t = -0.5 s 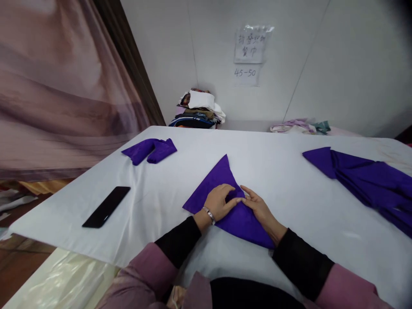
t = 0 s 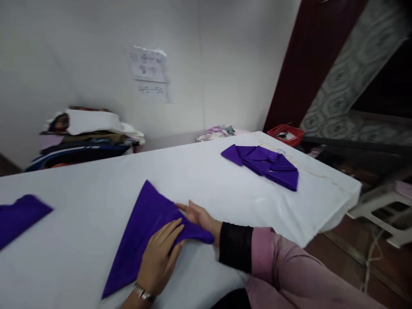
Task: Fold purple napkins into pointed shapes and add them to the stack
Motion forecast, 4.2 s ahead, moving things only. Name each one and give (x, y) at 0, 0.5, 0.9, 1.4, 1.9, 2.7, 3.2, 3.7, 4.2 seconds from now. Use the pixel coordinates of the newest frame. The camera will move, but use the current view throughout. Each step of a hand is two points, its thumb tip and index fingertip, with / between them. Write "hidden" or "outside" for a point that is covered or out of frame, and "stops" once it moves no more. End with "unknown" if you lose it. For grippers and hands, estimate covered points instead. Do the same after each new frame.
purple cloth napkin: (149, 227) (151, 218) (150, 224) (151, 227) (152, 225) (158, 237) (154, 227) (167, 237) (167, 241)
left hand: (181, 241)/(188, 223) (161, 232)/(160, 216) (170, 228)/(168, 235) (164, 228)/(167, 233) (184, 247)/(173, 254) (168, 229)/(167, 232) (111, 231)/(113, 230) (107, 241)/(108, 261) (153, 261)/(137, 294)
right hand: (188, 201)/(175, 206) (176, 226)/(170, 216) (172, 239)/(171, 229) (179, 220)/(184, 224) (182, 217)/(187, 220) (179, 230)/(178, 234) (207, 202)/(207, 204) (225, 222)/(226, 227) (197, 233)/(188, 217)

